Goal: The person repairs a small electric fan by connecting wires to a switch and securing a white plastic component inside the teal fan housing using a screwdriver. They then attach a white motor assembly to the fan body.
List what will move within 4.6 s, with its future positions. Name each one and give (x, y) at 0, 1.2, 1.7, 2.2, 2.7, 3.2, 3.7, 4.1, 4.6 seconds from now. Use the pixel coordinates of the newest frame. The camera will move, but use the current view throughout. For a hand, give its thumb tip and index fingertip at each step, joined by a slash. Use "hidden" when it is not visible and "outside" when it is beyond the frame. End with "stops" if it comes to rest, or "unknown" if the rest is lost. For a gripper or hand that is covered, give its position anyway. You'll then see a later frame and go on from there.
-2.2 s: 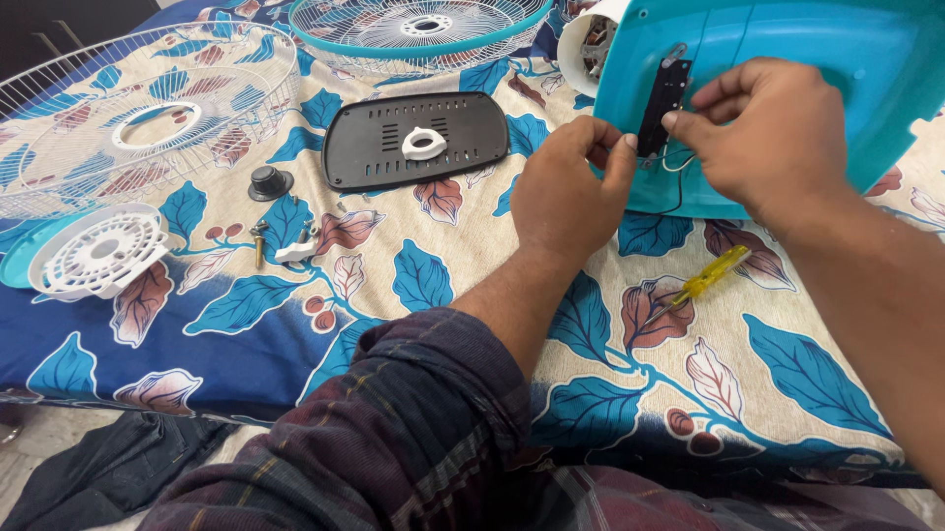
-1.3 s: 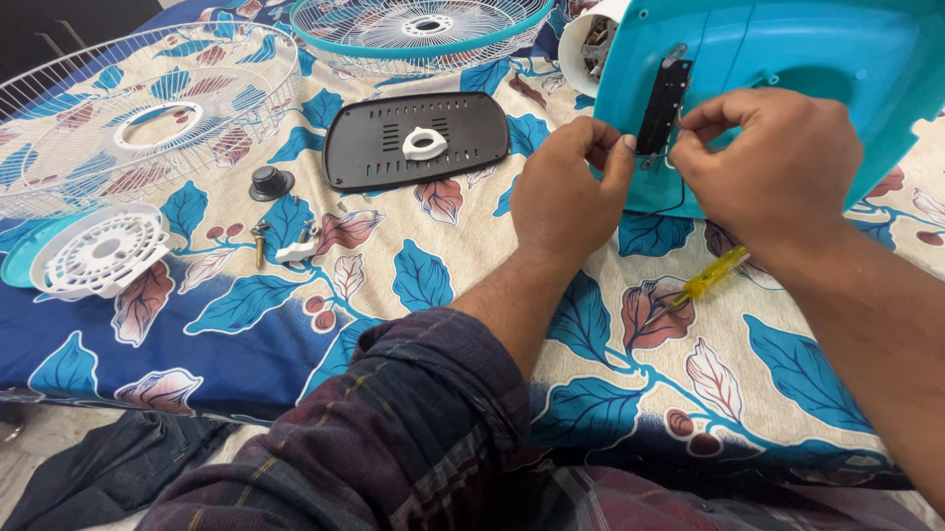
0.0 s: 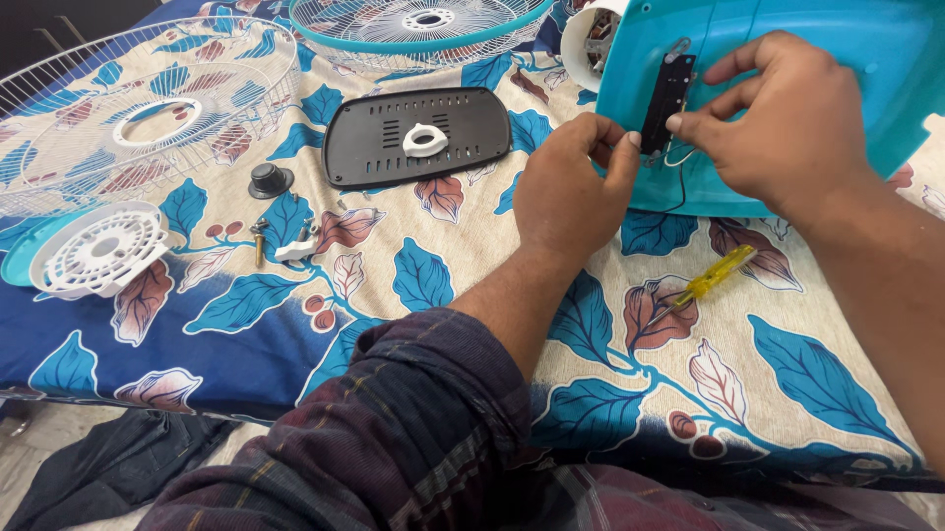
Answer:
right hand: (677, 127)/(718, 86) (679, 124)/(699, 108) (671, 136)/(701, 116) (690, 124)/(701, 122) (681, 123)/(691, 123) (682, 117)/(695, 97) (681, 122)/(684, 114) (677, 123)/(688, 105) (677, 132)/(711, 103)

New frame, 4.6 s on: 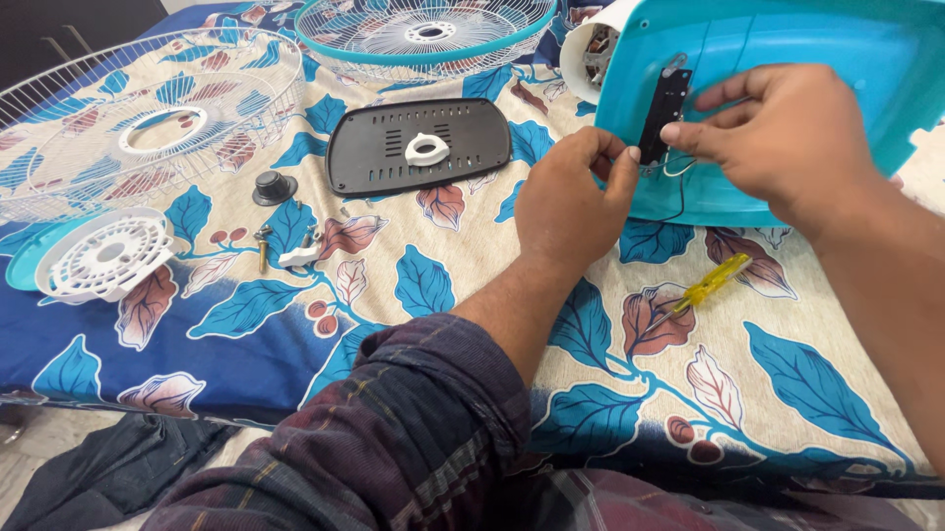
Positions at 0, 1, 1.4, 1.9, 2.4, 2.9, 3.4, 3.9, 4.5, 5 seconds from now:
left hand: (635, 153)/(620, 163) (689, 129)/(670, 144) (699, 116)/(671, 147) (697, 120)/(665, 145) (696, 104)/(660, 144) (693, 105)/(666, 142) (702, 109)/(682, 138) (694, 116)/(677, 137) (693, 115)/(677, 127) (700, 121)/(676, 132)
right hand: (674, 142)/(707, 114) (700, 183)/(703, 143) (701, 186)/(706, 135) (693, 194)/(704, 136) (691, 198)/(711, 114) (692, 207)/(718, 117) (695, 207)/(713, 121) (695, 205)/(710, 124) (691, 208)/(709, 119) (692, 207)/(711, 116)

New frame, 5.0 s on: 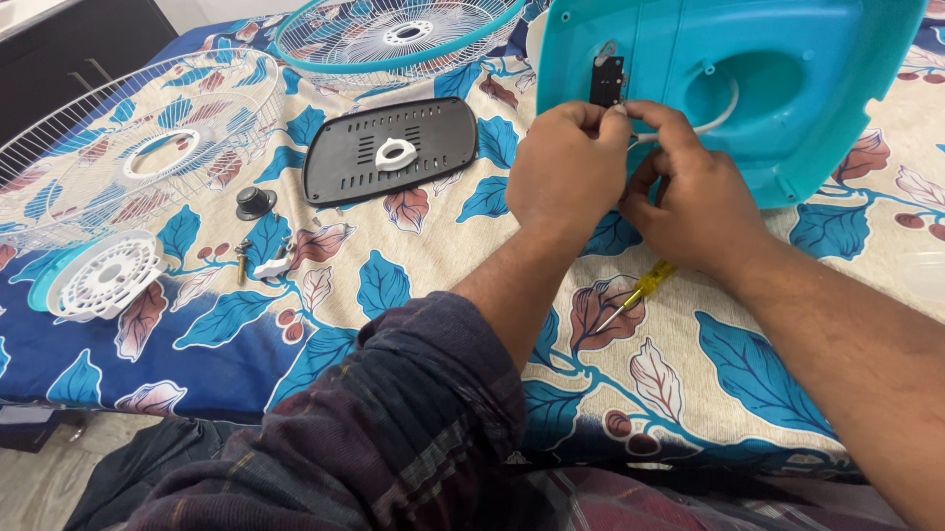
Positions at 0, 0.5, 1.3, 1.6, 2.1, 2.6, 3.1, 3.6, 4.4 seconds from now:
left hand: (619, 111)/(606, 123) (613, 107)/(598, 114) (606, 115)/(589, 90) (610, 110)/(592, 89) (618, 108)/(597, 91) (612, 98)/(591, 94) (489, 106)/(492, 131) (288, 218)/(286, 220) (133, 310)/(64, 274)
right hand: (628, 195)/(633, 104) (631, 191)/(641, 107) (633, 193)/(633, 105) (633, 195)/(633, 105) (629, 198)/(634, 105) (626, 200)/(648, 98) (734, 119)/(749, 96) (441, 345)/(433, 296) (253, 324)/(222, 253)

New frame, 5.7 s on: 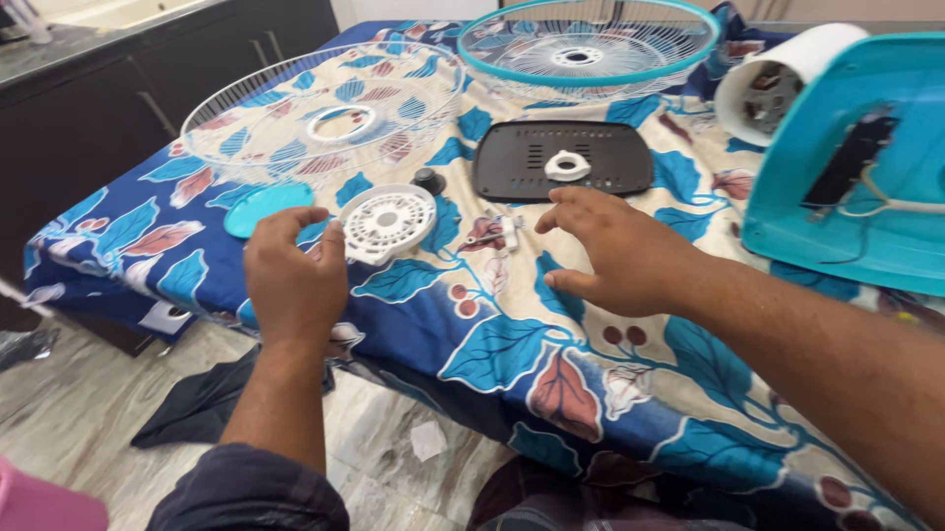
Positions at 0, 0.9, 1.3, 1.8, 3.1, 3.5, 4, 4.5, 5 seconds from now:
white cylindrical capacitor with leads: hidden hidden hidden hidden outside (781, 325) (699, 357) (682, 328) (707, 342)
left hand: (335, 224)/(321, 216) (720, 212)/(699, 192) (725, 249)/(709, 233) (723, 249)/(706, 237) (750, 247)/(747, 222) (751, 281)/(743, 284) (711, 274)/(708, 288) (779, 233)/(751, 263) (775, 228)/(779, 241)
right hand: (553, 284)/(541, 228) outside outside outside outside (745, 349)/(794, 285) (726, 351)/(750, 312) (851, 288)/(940, 240) (821, 274)/(824, 256)

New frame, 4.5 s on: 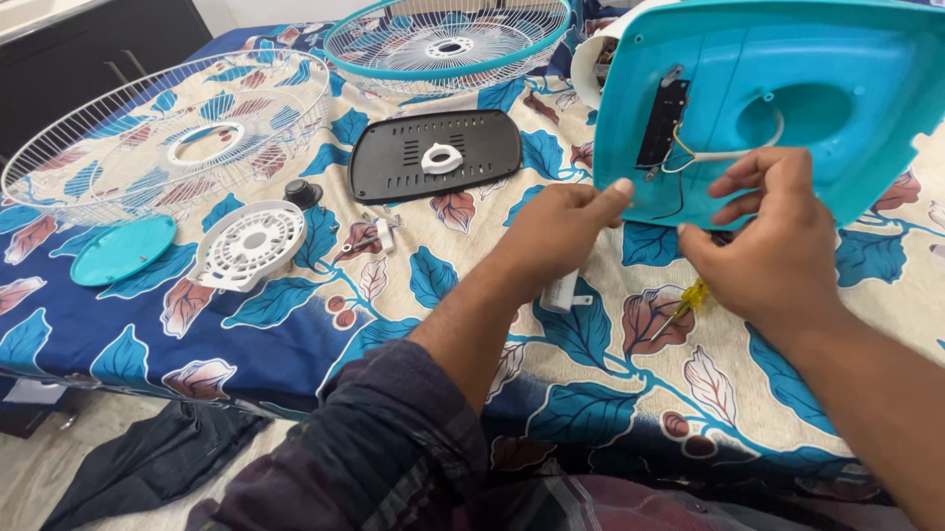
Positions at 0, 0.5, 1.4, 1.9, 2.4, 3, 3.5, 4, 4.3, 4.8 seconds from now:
white cylindrical capacitor with leads: (560, 291) (582, 300) (599, 306) (599, 302) stops
left hand: (623, 191)/(612, 222) (621, 186)/(630, 198) (654, 207)/(658, 202) (656, 209)/(652, 212) (655, 203)/(649, 211) (659, 199)/(653, 212) (663, 207)/(659, 207) (660, 200)/(656, 209) (663, 204)/(654, 205) (663, 205)/(654, 201)
right hand: (686, 232)/(743, 179) (660, 222)/(659, 206) (656, 209)/(667, 200) (656, 216)/(662, 203) (684, 199)/(683, 160) (669, 192)/(666, 184) (666, 191)/(677, 183) (668, 204)/(667, 186) (667, 202)/(672, 191) (672, 192)/(679, 188)

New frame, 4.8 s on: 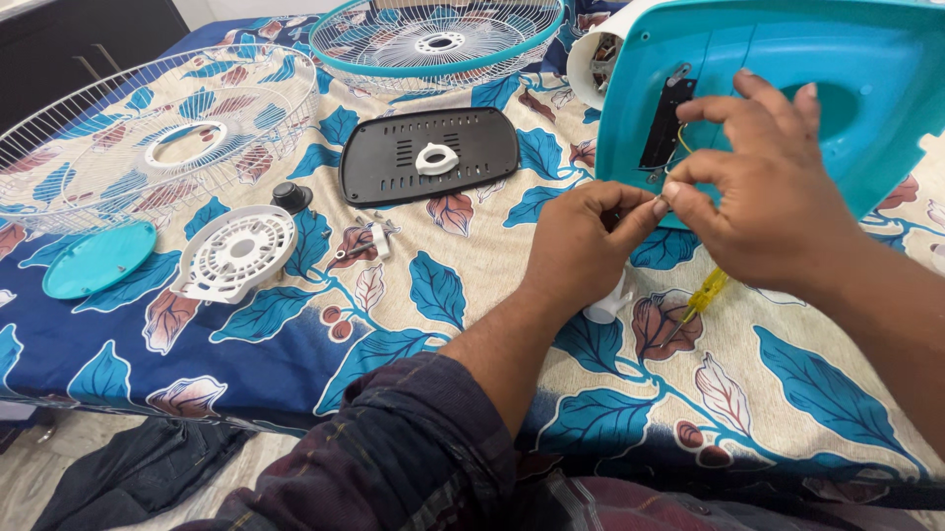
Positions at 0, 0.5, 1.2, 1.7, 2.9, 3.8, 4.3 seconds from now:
right hand: (674, 196)/(680, 192) (672, 214)/(683, 196) (704, 200)/(697, 177) (676, 210)/(686, 202) (668, 214)/(676, 207) (672, 211)/(668, 200) (663, 190)/(666, 182)

